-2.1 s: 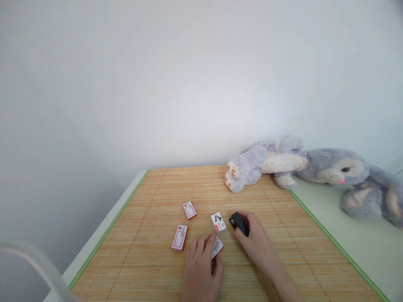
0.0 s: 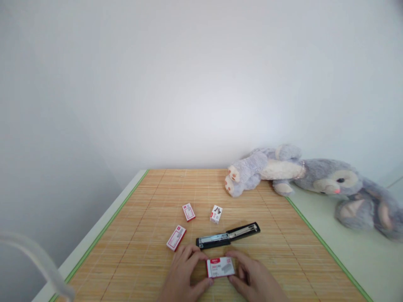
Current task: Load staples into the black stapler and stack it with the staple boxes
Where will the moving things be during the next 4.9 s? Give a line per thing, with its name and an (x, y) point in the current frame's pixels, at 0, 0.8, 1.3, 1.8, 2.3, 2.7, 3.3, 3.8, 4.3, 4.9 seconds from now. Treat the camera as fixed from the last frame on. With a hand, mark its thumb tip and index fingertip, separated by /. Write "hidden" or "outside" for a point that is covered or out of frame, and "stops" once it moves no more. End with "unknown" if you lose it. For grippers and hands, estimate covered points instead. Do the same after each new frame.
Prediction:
black stapler: (227, 237) (229, 236) (226, 237) (226, 237) (226, 237) (222, 241) (215, 238) (217, 237) (230, 236) (231, 230)
white staple box with red end: (220, 267) (208, 266) (205, 267) (205, 267) (222, 265) (214, 267) (214, 267) (202, 263) (189, 235) (194, 236)
red-bordered staple box: (176, 237) (176, 237) (176, 237) (176, 237) (176, 237) (176, 237) (176, 237) (176, 237) (182, 229) (183, 230)
left hand: (208, 282)/(209, 263) (204, 278)/(200, 244) (205, 279)/(206, 262) (205, 278)/(206, 262) (206, 280)/(207, 262) (215, 288)/(212, 248) (219, 276)/(213, 248) (203, 264)/(197, 259) (191, 234)/(184, 216) (197, 233)/(194, 214)
right hand: (235, 279)/(228, 257) (204, 240)/(204, 241) (216, 267)/(211, 269) (217, 270)/(211, 271) (237, 277)/(230, 264) (242, 249)/(236, 234) (222, 240)/(220, 235) (214, 242)/(213, 239) (227, 239)/(226, 235) (229, 231)/(228, 229)

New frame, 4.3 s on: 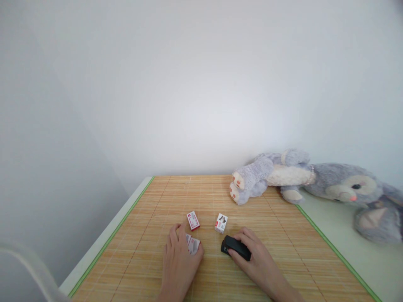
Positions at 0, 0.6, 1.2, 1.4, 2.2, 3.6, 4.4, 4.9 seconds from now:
black stapler: (236, 247) (237, 241) (215, 239) (221, 255) (188, 252) (188, 253) (170, 248) (164, 248)
white staple box with red end: (193, 245) (198, 247) (199, 259) (192, 261) (180, 265) (175, 267) (155, 263) (148, 264)
red-bordered staple box: (186, 239) (187, 240) (187, 241) (180, 243) (168, 247) (163, 265) (145, 261) (144, 254)
red-bordered staple box: (193, 221) (194, 224) (192, 226) (185, 228) (173, 233) (172, 238) (155, 237) (149, 237)
small white box with black picture: (221, 222) (221, 222) (200, 233) (194, 235) (182, 238) (180, 239) (163, 237) (157, 238)
left hand: (195, 244)/(188, 225) (201, 243)/(198, 223) (197, 246)/(200, 227) (191, 248)/(193, 229) (175, 253)/(181, 233) (227, 273)/(228, 246) (204, 253)/(197, 231) (191, 256)/(196, 240)
right hand: (232, 251)/(231, 246) (234, 242)/(233, 240) (209, 242)/(208, 238) (216, 247)/(218, 233) (189, 285)/(190, 266) (235, 271)/(237, 244) stops

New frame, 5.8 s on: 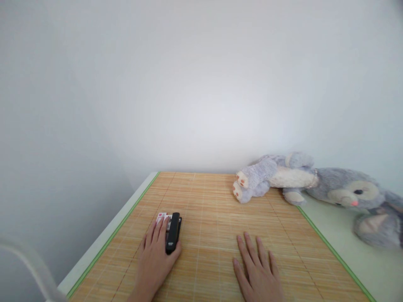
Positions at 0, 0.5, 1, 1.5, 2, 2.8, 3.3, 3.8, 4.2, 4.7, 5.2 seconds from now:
left hand: (175, 240)/(170, 217) (181, 243)/(169, 220) (223, 262)/(219, 235) (217, 262)/(217, 236) (221, 261)/(218, 236) (219, 260)/(217, 236) (222, 262)/(218, 236) (223, 262)/(219, 235) unknown

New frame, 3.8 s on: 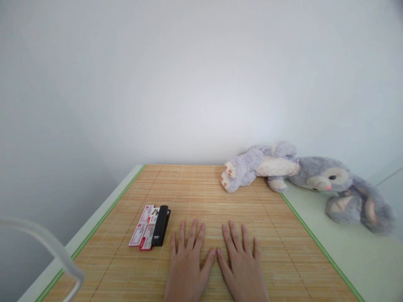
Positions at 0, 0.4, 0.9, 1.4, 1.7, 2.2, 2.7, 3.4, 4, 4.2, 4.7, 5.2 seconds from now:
black stapler: (161, 226) (161, 226) (161, 226) (161, 226) (161, 226) (184, 212) (208, 222) (223, 221) stops
white staple box with red end: (147, 237) (147, 237) (147, 237) (147, 237) (147, 237) (147, 237) (147, 237) (147, 237) (198, 256) (219, 257) (221, 255) (206, 256)

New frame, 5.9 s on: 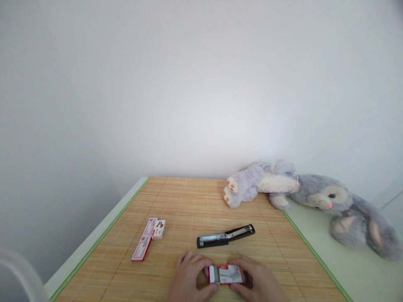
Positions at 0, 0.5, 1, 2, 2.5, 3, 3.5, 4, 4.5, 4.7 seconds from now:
black stapler: (225, 237) (226, 238) (233, 251) (235, 251) (214, 252) (231, 245) (222, 252) stops
white staple box with red end: (228, 274) (222, 277) (225, 277) (225, 277) (225, 277) (229, 283) (211, 262) stops
red-bordered staple box: (141, 248) (141, 248) (141, 248) (141, 248) (141, 248) (141, 248) (141, 248) (141, 248) (188, 255) (213, 256)
strip of staples: (220, 269) (225, 270) (215, 251) hidden hidden hidden hidden hidden hidden hidden
left hand: (216, 291)/(217, 270) (206, 253)/(205, 238) (211, 265)/(212, 250) (210, 263)/(211, 250) (209, 264)/(209, 250) (214, 298)/(237, 280) (209, 282)/(213, 249) (173, 249)/(171, 230) (193, 255)/(183, 242) (218, 266)/(206, 242)
right hand: (237, 288)/(229, 270) (223, 273)/(219, 271) (216, 252)/(214, 255) (255, 252)/(249, 244) (220, 257)/(219, 253) (230, 245)/(235, 247) (227, 279)/(222, 252) (228, 277)/(228, 245) stops

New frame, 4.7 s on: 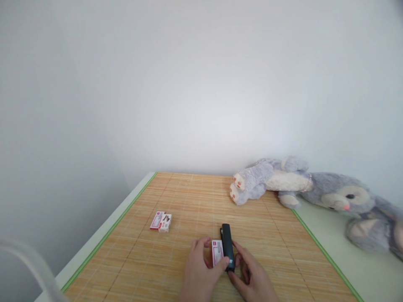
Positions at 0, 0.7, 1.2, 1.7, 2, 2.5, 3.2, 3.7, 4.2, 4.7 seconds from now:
black stapler: (227, 247) (229, 245) (228, 247) (229, 246) (229, 246) (228, 248) (251, 248) (290, 248) (291, 248) (289, 246)
white staple box with red end: (215, 263) (215, 263) (215, 263) (215, 263) (215, 263) (217, 274) (266, 274) (290, 275) (286, 271) (283, 269)
red-bordered staple box: (217, 253) (218, 256) (218, 256) (218, 256) (218, 256) (218, 269) (262, 270) (287, 270) (283, 267) (277, 260)
red-bordered staple box: (157, 220) (160, 216) (149, 222) (219, 250) (218, 250) (218, 253) (241, 250) (282, 254) stops
small white box with black picture: (165, 222) (165, 222) (165, 222) (165, 222) (167, 222) (218, 231) (237, 231) (272, 232) (272, 232) (269, 231)
left hand: (222, 262)/(211, 238) (169, 219)/(172, 206) (156, 230)/(153, 214) (223, 271)/(223, 236) (171, 215)/(170, 212) (219, 226)/(217, 226) (240, 245)/(232, 228) (270, 243)/(265, 226) (275, 264)/(272, 231) (215, 235)/(216, 219)
right hand: (232, 272)/(231, 241) (232, 272)/(232, 240) (231, 271)/(232, 241) (232, 272)/(231, 241) (227, 273)/(234, 236) (225, 273)/(224, 241) (250, 271)/(242, 248) (293, 276)/(282, 252) (293, 275)/(280, 250) (243, 274)/(237, 244)

